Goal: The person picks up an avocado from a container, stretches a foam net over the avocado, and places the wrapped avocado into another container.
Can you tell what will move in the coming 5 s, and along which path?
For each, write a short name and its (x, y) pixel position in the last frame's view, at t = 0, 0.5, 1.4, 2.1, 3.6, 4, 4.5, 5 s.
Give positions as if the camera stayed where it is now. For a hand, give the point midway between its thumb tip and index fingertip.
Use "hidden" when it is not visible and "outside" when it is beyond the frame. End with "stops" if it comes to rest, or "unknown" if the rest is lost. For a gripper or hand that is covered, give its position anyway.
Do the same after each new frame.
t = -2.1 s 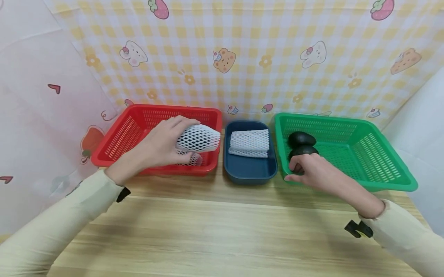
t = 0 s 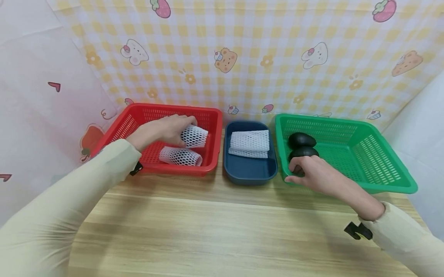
left hand: (188, 139) (191, 139) (196, 139) (236, 169) (237, 184) stops
right hand: (288, 180) (287, 180) (286, 180) (287, 180) (287, 180) (292, 181) (303, 162) (311, 155)

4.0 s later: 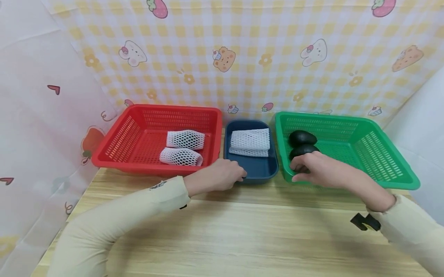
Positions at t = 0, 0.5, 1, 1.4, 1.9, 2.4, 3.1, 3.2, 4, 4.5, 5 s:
dark avocado: (305, 151) (305, 151) (305, 151) (305, 151) (305, 151) (304, 156) (307, 146) (310, 144) (302, 154) (292, 173) (287, 190)
right hand: (293, 179) (304, 160) (312, 153) (309, 151) (305, 153) (302, 156) (308, 146) (309, 145) (300, 156) (289, 175) (284, 190)

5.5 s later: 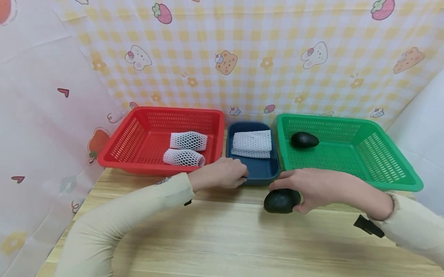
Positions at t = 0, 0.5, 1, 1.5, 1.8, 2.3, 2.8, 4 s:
dark avocado: (282, 201) (278, 209) (270, 213) (268, 212) stops
left hand: (242, 183) (242, 183) (243, 182) (242, 183) (242, 183) (242, 183) (246, 176) (262, 142)
right hand: (281, 202) (276, 211) (268, 215) stops

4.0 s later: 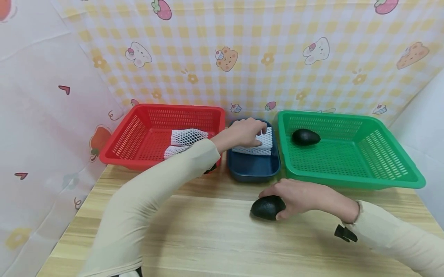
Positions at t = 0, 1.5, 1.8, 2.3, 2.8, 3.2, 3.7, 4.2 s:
white foam net sleeve: (255, 139) (256, 141) (257, 141) (261, 140) (253, 147) (246, 154) (239, 154) (242, 153)
left hand: (262, 139) (266, 134) (266, 135) (271, 134) (261, 141) (253, 149) (244, 149) (246, 146)
right hand: (266, 210) (265, 210) (265, 211) (265, 210) (265, 210) (265, 210) (266, 184) (264, 154)

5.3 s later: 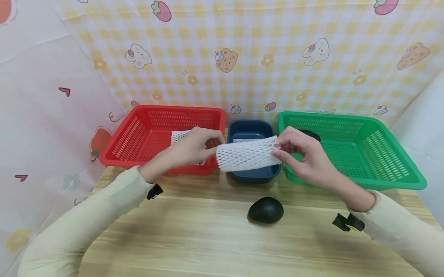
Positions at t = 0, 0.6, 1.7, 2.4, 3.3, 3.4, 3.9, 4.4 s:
dark avocado: (266, 211) (266, 211) (265, 211) (274, 177) (269, 146) (269, 147) (267, 148) (263, 152)
white foam net sleeve: (248, 154) (240, 160) (238, 145) (233, 144) (241, 145) (241, 145) (241, 145) (249, 151)
left hand: (222, 151) (216, 137) (209, 136) (205, 137) (212, 139) (213, 140) (231, 140) (252, 154)
right hand: (272, 155) (260, 194) (264, 215) (273, 180) (269, 148) (267, 149) (267, 150) (263, 153)

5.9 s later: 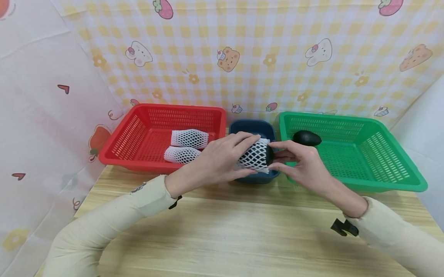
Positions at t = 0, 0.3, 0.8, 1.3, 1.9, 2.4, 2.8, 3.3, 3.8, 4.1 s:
left hand: (256, 156) (256, 157) (256, 158) (256, 159) (255, 160) (257, 162) (261, 163) (247, 158) stops
right hand: (268, 159) (267, 159) (266, 159) (261, 161) (260, 160) (261, 152) (250, 156) (255, 157) stops

